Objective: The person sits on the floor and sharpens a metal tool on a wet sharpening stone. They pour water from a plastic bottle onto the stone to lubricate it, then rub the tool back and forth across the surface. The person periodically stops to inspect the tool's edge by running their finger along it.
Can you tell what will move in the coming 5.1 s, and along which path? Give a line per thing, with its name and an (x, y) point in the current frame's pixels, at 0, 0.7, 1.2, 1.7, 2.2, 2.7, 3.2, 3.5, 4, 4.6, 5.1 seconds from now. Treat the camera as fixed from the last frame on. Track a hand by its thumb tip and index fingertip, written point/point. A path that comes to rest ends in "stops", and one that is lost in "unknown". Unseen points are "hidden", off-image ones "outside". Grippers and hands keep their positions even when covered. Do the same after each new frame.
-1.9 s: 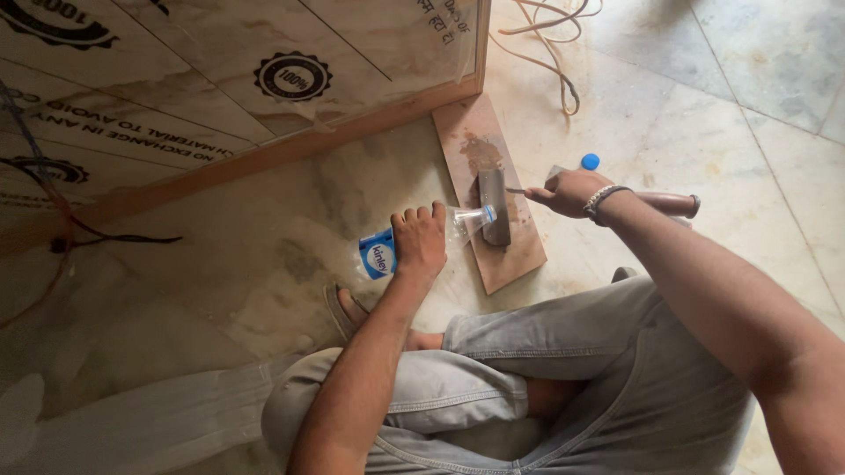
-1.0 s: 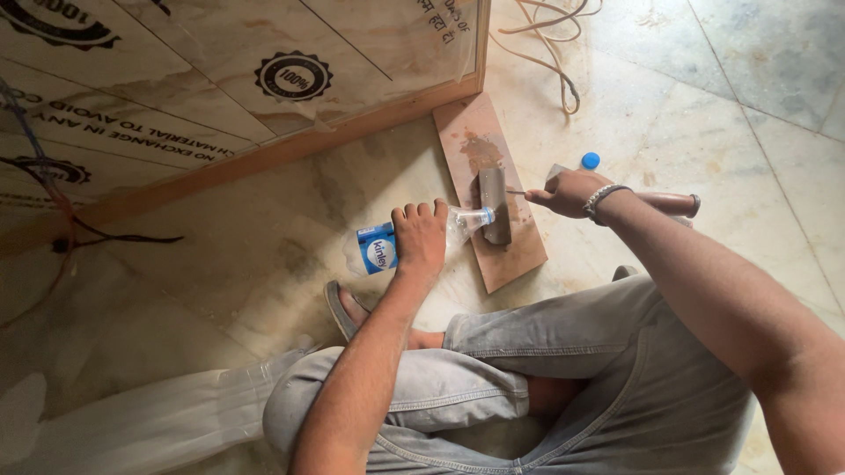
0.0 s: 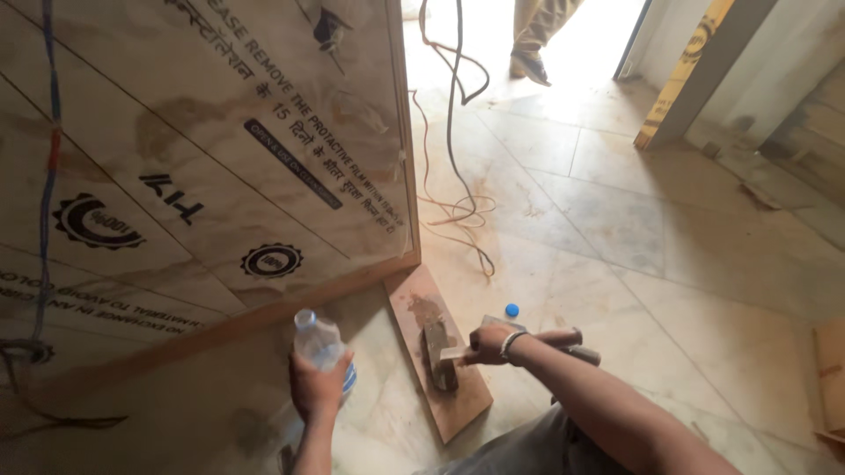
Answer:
chisel with reddish wooden handle: (511, 344) (504, 351) (505, 356) (512, 363) (523, 383) (499, 341) (522, 372) (506, 341) (515, 365) (517, 347) (521, 371)
left hand: (353, 356)/(307, 347) (454, 412)/(395, 382) (488, 416)/(411, 381) (453, 425)/(396, 381) (437, 428)/(397, 374) (438, 422)/(391, 377) (433, 425)/(397, 388) stops
right hand: (462, 367)/(479, 353) (451, 363)/(461, 345) (450, 363)/(465, 352) (452, 367)/(445, 326) (463, 402)/(438, 385) (450, 357)/(433, 341) (460, 377)/(439, 366) (453, 353)/(439, 341) (461, 388)/(442, 371) (458, 359)/(441, 344) (458, 382)/(444, 372)

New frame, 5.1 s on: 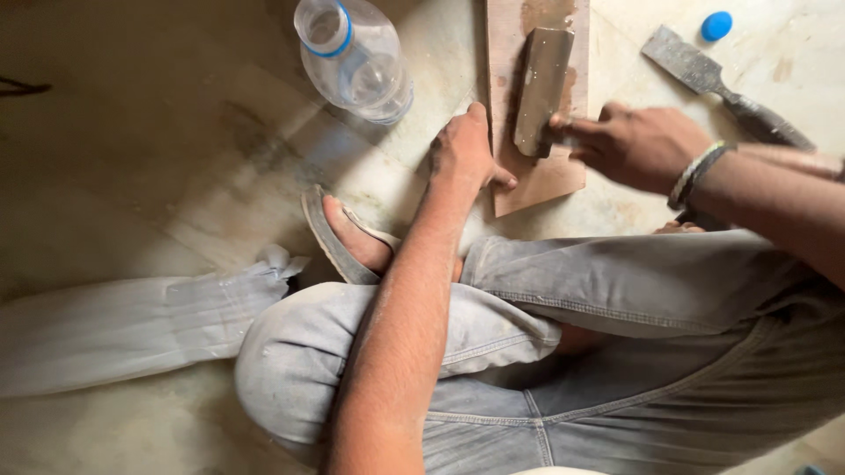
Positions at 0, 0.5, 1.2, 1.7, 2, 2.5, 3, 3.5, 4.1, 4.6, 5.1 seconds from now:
chisel with reddish wooden handle: (692, 149) (701, 80) (690, 97) (691, 113) (685, 94) (680, 150) (677, 123) (695, 77) (678, 128) (684, 82) (680, 123)
right hand: (573, 138)/(551, 117) (581, 84)/(565, 46) (573, 100)/(556, 64) (576, 117)/(548, 95) (570, 94)/(553, 72) (565, 161)/(539, 133) (568, 121)/(546, 100) (575, 74)/(562, 39) (566, 133)/(541, 107) (574, 79)/(565, 48) (566, 127)/(539, 107)

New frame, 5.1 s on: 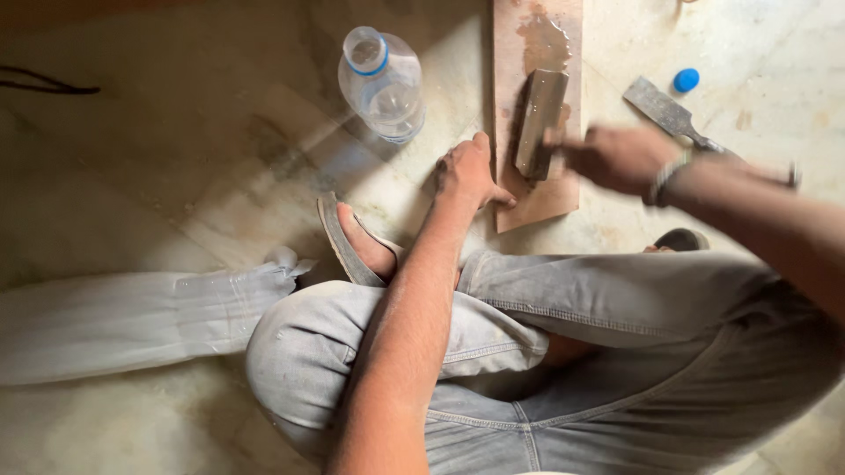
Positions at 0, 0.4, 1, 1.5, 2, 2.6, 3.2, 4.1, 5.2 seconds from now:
chisel with reddish wooden handle: (668, 161) (658, 183) (676, 112) (679, 143) (666, 188) (690, 117) (675, 181) (689, 128) (671, 159)
right hand: (565, 160)/(541, 141) (559, 189)/(539, 162) (574, 113)/(560, 80) (570, 153)/(545, 130) (565, 181)/(542, 160) (580, 112)/(572, 97) (574, 184)/(550, 160) (578, 128)/(558, 106) (566, 163)/(542, 142)

